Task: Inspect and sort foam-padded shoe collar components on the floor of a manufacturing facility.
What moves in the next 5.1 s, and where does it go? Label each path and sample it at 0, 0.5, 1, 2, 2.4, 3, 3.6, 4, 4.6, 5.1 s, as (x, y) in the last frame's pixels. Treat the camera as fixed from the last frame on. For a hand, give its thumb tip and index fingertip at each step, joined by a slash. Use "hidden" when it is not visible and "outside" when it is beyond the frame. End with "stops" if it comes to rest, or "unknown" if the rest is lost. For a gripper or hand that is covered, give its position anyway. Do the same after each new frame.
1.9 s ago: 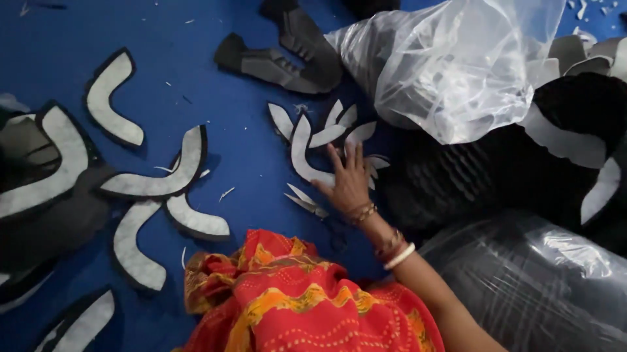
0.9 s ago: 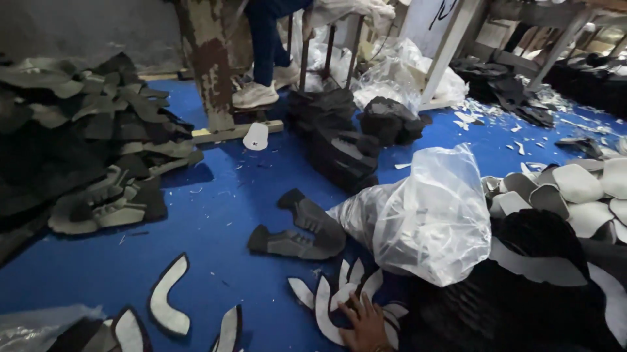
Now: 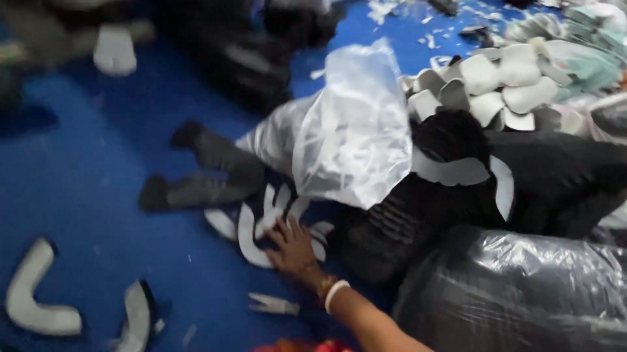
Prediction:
right hand: (268, 257)/(266, 234) (248, 301)/(251, 268) outside outside outside outside outside outside outside outside

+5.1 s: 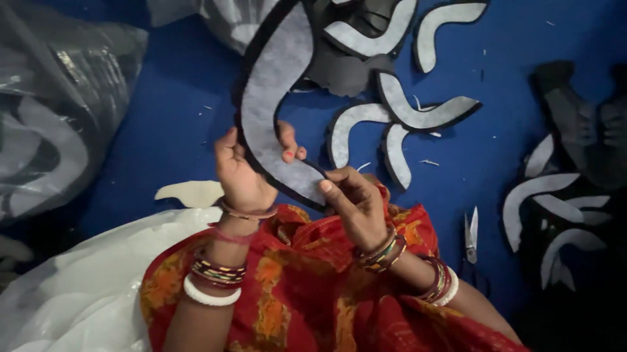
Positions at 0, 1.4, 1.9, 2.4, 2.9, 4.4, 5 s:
curved black collar piece with grey foam pad: (259, 115) (333, 153) (413, 190) (416, 193) (412, 198) (370, 166) (377, 172)
left hand: (231, 126)/(273, 115) (269, 154)/(315, 168) (335, 216)/(362, 184) (359, 244)/(377, 194) (360, 244)/(381, 198) (320, 175)/(338, 185) (312, 164)/(352, 179)
right hand: (325, 185)/(323, 183) (379, 151)/(373, 140) (409, 167)/(402, 142) (440, 196)/(415, 134) (439, 198)/(421, 144) (409, 163)/(415, 161) (409, 154)/(413, 144)

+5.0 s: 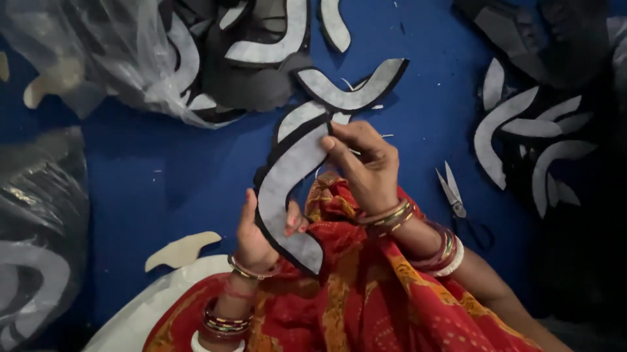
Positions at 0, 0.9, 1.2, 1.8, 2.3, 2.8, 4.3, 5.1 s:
curved black collar piece with grey foam pad: (276, 186) (158, 226) (147, 211) stops
curved black collar piece with grey foam pad: hidden (45, 300) (20, 268) (198, 174) (203, 167) hidden hidden hidden
curved black collar piece with grey foam pad: (296, 117) (296, 117) (296, 117) (285, 122) (259, 124) (217, 166) (199, 170) (159, 177)
left hand: (248, 188)/(292, 185) outside/(8, 263) outside/(48, 244) (171, 175)/(211, 153) (177, 176)/(218, 151) (190, 175)/(232, 153) (173, 181)/(211, 160) (155, 195)/(169, 190)
right hand: (328, 143)/(328, 131) (200, 166)/(201, 157) (212, 202)/(206, 181) (310, 153)/(311, 143) (320, 180)/(304, 171) (270, 220)/(256, 204) (271, 219)/(270, 192) (267, 228)/(272, 220)

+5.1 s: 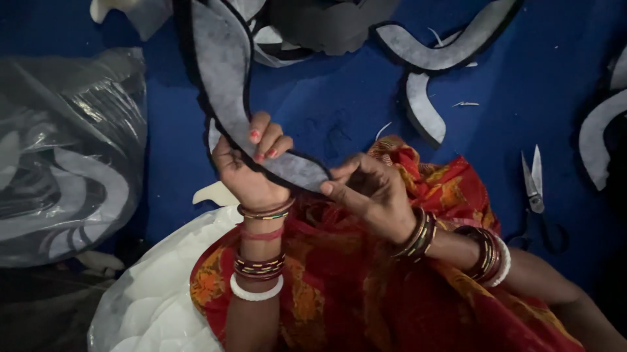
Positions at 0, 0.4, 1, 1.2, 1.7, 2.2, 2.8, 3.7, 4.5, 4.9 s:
curved black collar piece with grey foam pad: (230, 112) (234, 110) (241, 113) (244, 117) (180, 134) (315, 40) (314, 53) (217, 95) (248, 90) (265, 91)
left hand: (222, 132)/(238, 129) (216, 135)/(239, 115) (215, 129)/(246, 104) (218, 132)/(251, 109) (167, 150)/(192, 128) (211, 114)/(234, 108) (225, 110)/(249, 100) (197, 107)/(226, 93) (214, 100)/(249, 80) (232, 102)/(271, 93)
right hand: (329, 188)/(334, 181) (329, 183)/(331, 166) (328, 182)/(331, 168) (329, 181)/(331, 168) (323, 137)/(318, 136) (117, 245)/(45, 251) (118, 224)/(60, 217) (317, 178)/(311, 165) (338, 145)/(335, 144) (342, 144)/(337, 147)

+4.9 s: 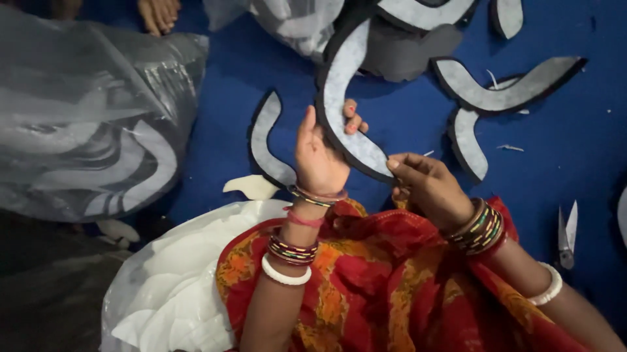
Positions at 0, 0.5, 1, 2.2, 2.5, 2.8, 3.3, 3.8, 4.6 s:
curved black collar piece with grey foam pad: (334, 103) (312, 113) (421, 81) outside hidden outside (514, 139) (521, 140) (511, 153)
left hand: (306, 107)/(343, 105) (313, 112)/(346, 106) (291, 118)/(329, 107) (351, 158)/(400, 176) (358, 152)/(409, 174) (366, 149)/(406, 189) (370, 141)/(407, 180) (364, 144)/(402, 162) (364, 139)/(402, 153)
right hand: (392, 163)/(385, 165) (392, 166)/(386, 167) (385, 168)/(379, 161) (469, 133)/(450, 118) (473, 124)/(457, 109) (470, 118)/(456, 114) (464, 118)/(454, 116) (461, 121)/(465, 90) (454, 127)/(456, 102)

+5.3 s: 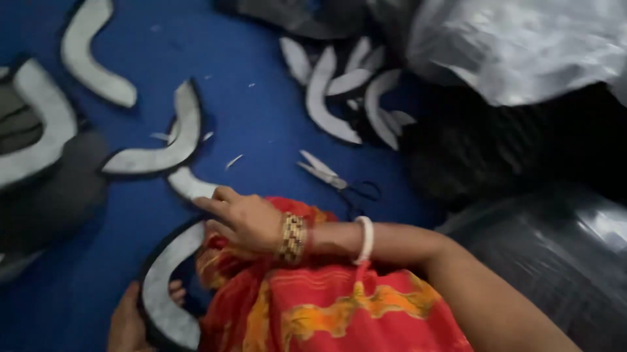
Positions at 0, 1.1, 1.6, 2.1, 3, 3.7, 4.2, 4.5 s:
curved black collar piece with grey foam pad: hidden hidden (124, 290) outside (86, 320) (59, 345) hidden hidden
curved black collar piece with grey foam pad: (159, 276) (105, 323) outside outside outside outside hidden hidden
curved black collar piece with grey foam pad: hidden hidden hidden hidden (141, 344) (89, 294) (78, 322) (76, 322)
left hand: (132, 286)/(163, 280) (124, 306)/(143, 297) (103, 314)/(124, 313) outside/(54, 334) outside/(107, 336) outside/(87, 323) outside/(92, 311) outside/(95, 309)
right hand: (218, 219)/(199, 197) (350, 26)/(346, 11) unknown

